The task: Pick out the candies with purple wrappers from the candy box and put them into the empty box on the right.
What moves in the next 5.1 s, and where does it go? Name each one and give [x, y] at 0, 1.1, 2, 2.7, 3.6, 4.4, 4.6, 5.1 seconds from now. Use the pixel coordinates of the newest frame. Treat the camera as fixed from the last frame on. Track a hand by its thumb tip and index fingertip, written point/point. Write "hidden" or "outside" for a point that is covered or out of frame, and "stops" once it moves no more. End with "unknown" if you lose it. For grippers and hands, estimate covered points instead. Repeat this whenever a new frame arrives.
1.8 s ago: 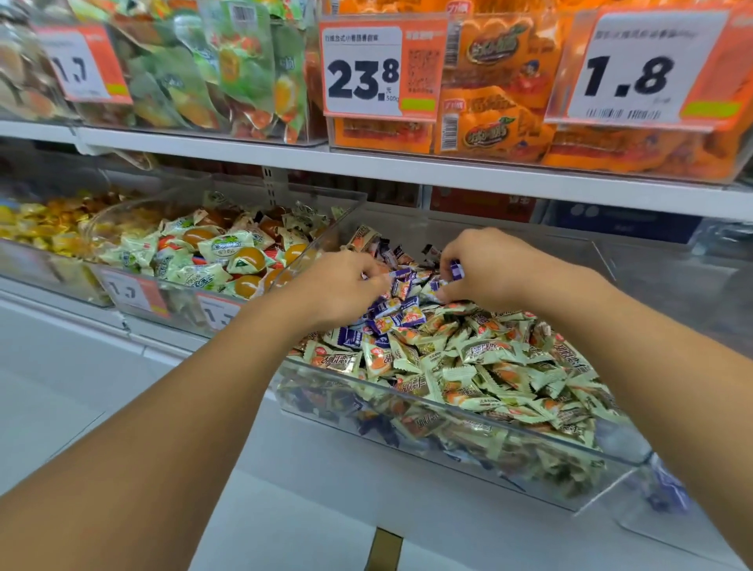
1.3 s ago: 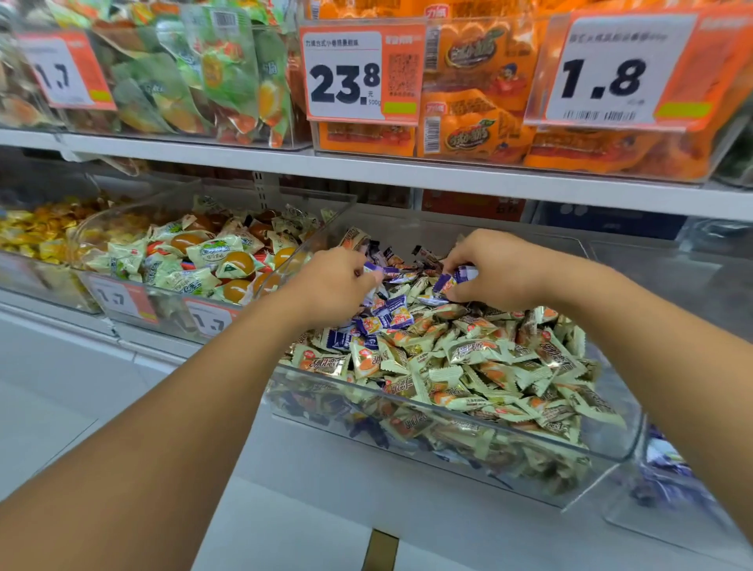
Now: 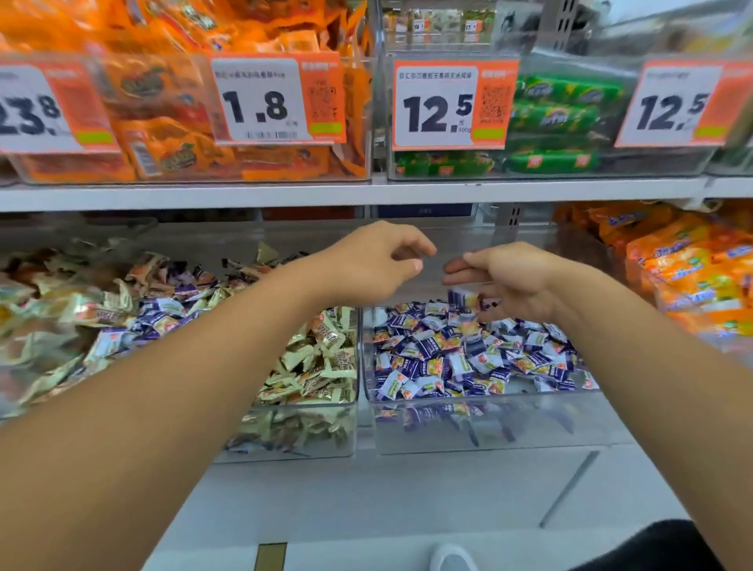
bunch of purple-wrapped candies: hidden hidden [185, 325] [203, 343] [156, 299] [167, 302] [166, 307] [234, 283]
bunch of purple-wrapped candies: hidden hidden hidden hidden [107, 307] [137, 322] [144, 323] [155, 304]
left hand: [419, 263]/[435, 254] [113, 312]/[121, 322] [132, 367]/[151, 322] [141, 374]/[160, 342] [129, 319]/[126, 305] [153, 337]/[147, 306] [153, 339]/[147, 325] [183, 299]/[174, 305]
right hand: [466, 261]/[447, 273] [178, 303]/[186, 316] [178, 374]/[180, 353] [182, 390]/[192, 382] [130, 349]/[153, 334] [155, 321]/[156, 301] [156, 326]/[159, 304] [186, 278]/[211, 298]

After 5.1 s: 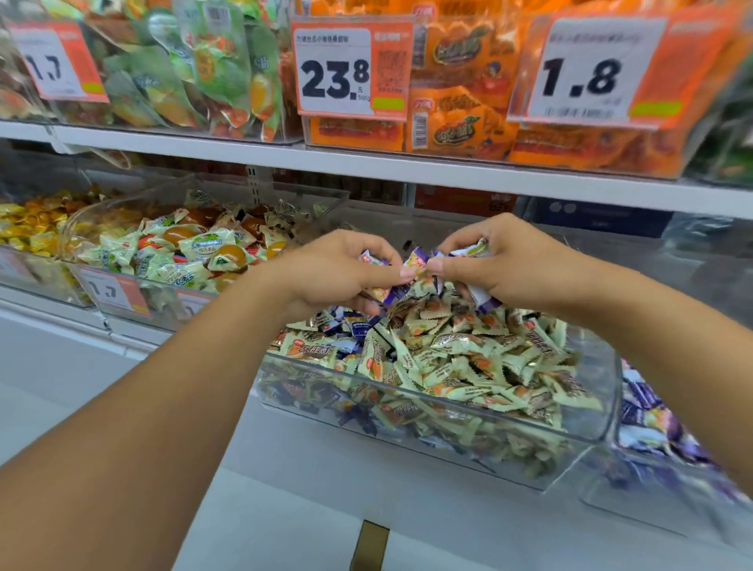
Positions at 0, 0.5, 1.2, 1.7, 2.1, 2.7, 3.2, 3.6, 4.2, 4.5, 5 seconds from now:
bunch of purple-wrapped candies: [471, 271] [737, 326] outside hidden hidden hidden hidden hidden hidden hidden hidden
bunch of purple-wrapped candies: [386, 276] [612, 283] [674, 327] hidden hidden hidden hidden hidden hidden hidden hidden
bunch of purple-wrapped candies: hidden hidden hidden hidden hidden hidden [369, 291] [373, 302] [341, 272] [357, 274] [339, 276]
bunch of purple-wrapped candies: hidden hidden hidden hidden hidden hidden hidden [455, 247] [450, 283] [448, 304] [367, 250]
left hand: [413, 276]/[401, 281] [649, 296]/[616, 290] [687, 351]/[688, 327] [666, 296]/[669, 296] [508, 310]/[510, 310] [380, 334]/[371, 310] [381, 298]/[346, 303] [387, 317]/[382, 297] [347, 272]/[353, 273] [354, 258]/[345, 281] [352, 291]/[347, 280]
right hand: [427, 257]/[438, 281] [683, 285]/[699, 328] outside/[748, 321] [641, 379]/[599, 371] [677, 337]/[681, 350] [394, 351]/[399, 351] [458, 288]/[457, 283] [450, 256]/[465, 272] [384, 269]/[390, 274] [439, 342]/[448, 317] [350, 259]/[384, 269]

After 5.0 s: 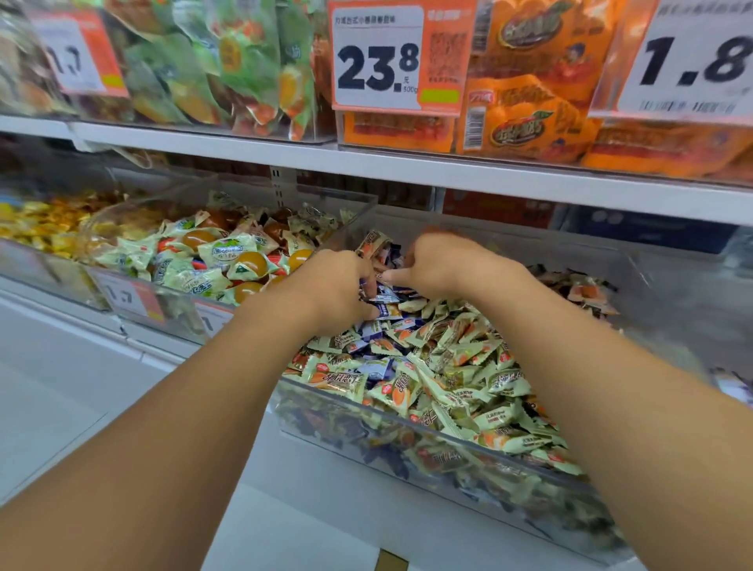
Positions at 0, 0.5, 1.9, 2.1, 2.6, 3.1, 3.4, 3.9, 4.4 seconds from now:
bunch of purple-wrapped candies: [366, 290] [386, 293] [446, 269] [540, 300] outside outside hidden hidden hidden
bunch of purple-wrapped candies: [397, 261] [429, 275] [511, 279] [625, 320] outside outside hidden hidden hidden
left hand: [379, 308]/[373, 294] [394, 312]/[378, 296] [454, 266]/[431, 293] [554, 289]/[527, 323] outside outside outside outside [447, 323]/[429, 297]
right hand: [378, 272]/[415, 284] [416, 283]/[416, 283] [492, 259]/[485, 280] [607, 300]/[604, 328] outside outside outside outside [519, 343]/[502, 288]

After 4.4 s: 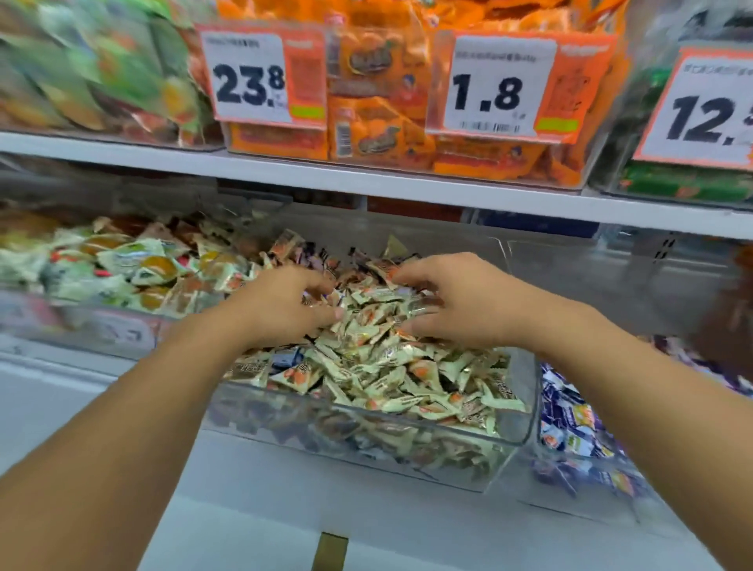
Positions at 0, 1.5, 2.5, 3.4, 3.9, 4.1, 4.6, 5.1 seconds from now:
bunch of purple-wrapped candies: hidden [303, 288] [330, 273] [322, 265] [322, 281] [317, 285] [327, 276] [545, 292]
bunch of purple-wrapped candies: hidden hidden hidden [379, 257] [365, 297] [344, 297] [358, 286] [594, 304]
left hand: [346, 310]/[334, 288] [335, 309]/[331, 281] [325, 265]/[351, 266] [324, 263]/[328, 260] [343, 289]/[332, 273] [324, 289]/[316, 264] [338, 280]/[341, 282] [555, 294]/[562, 302]
right hand: [402, 320]/[391, 275] [396, 337]/[380, 330] [408, 245]/[407, 269] [378, 263]/[369, 268] [360, 300]/[369, 301] [336, 302]/[356, 301] [351, 280]/[378, 287] [591, 308]/[613, 330]

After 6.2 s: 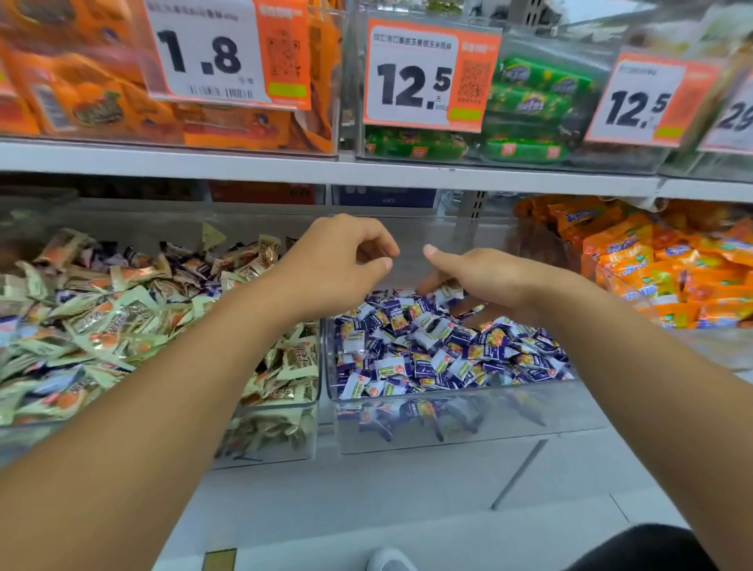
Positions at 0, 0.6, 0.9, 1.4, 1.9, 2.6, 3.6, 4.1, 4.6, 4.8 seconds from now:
bunch of purple-wrapped candies: hidden hidden hidden hidden hidden hidden [142, 283] [128, 298] [168, 308] [153, 270]
bunch of purple-wrapped candies: hidden hidden hidden hidden hidden hidden hidden hidden [62, 381] [41, 346]
left hand: [390, 257]/[399, 255] [166, 340]/[167, 292] [85, 320]/[130, 317] [75, 289]/[97, 285] [57, 291]/[82, 281] [51, 298]/[69, 291] [25, 313]/[35, 297] [66, 391]/[6, 391] [60, 378]/[11, 394] [35, 312]/outside
right hand: [423, 245]/[419, 300] [208, 280]/[193, 249] [210, 280]/[248, 279] [130, 247]/[158, 246] [114, 245]/[173, 245] [76, 271]/[83, 293] [147, 285]/[189, 290] [116, 317]/[152, 312] [161, 325]/[154, 307] [148, 262]/[179, 281]

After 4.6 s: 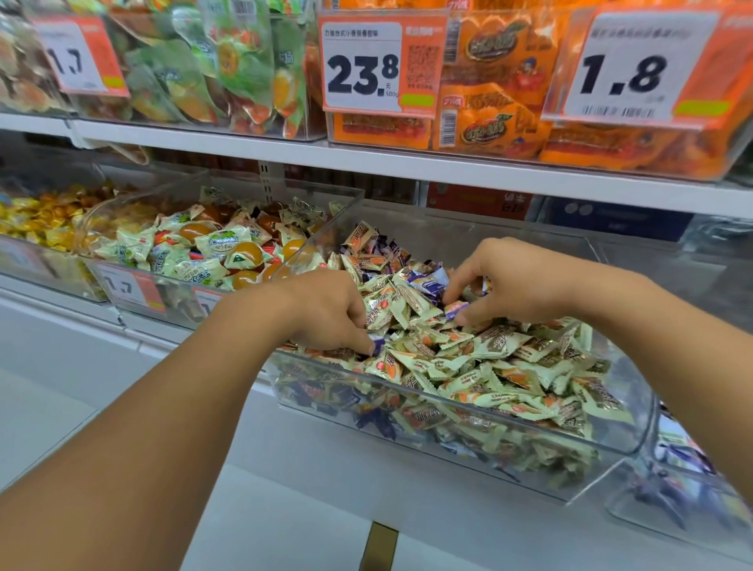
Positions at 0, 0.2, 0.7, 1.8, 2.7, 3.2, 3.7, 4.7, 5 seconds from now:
bunch of purple-wrapped candies: [456, 306] [457, 270] [453, 281] [451, 268] [425, 278] [617, 299] outside hidden hidden
bunch of purple-wrapped candies: [375, 346] [376, 316] [355, 295] hidden [389, 250] [525, 250] [739, 355] hidden hidden
left hand: [377, 344]/[344, 345] [373, 287]/[337, 294] [361, 262]/[336, 290] [403, 348]/[338, 322] [401, 241]/[389, 249] [561, 258]/[549, 267] outside/[738, 357] [438, 337]/[402, 324] [442, 327]/[380, 329]
right hand: [451, 320]/[441, 302] [453, 262]/[477, 285] [417, 301]/[445, 303] [433, 281]/[457, 297] [409, 289]/[431, 288] [606, 309]/[615, 334] outside [480, 301]/[471, 277] [473, 303]/[470, 306]

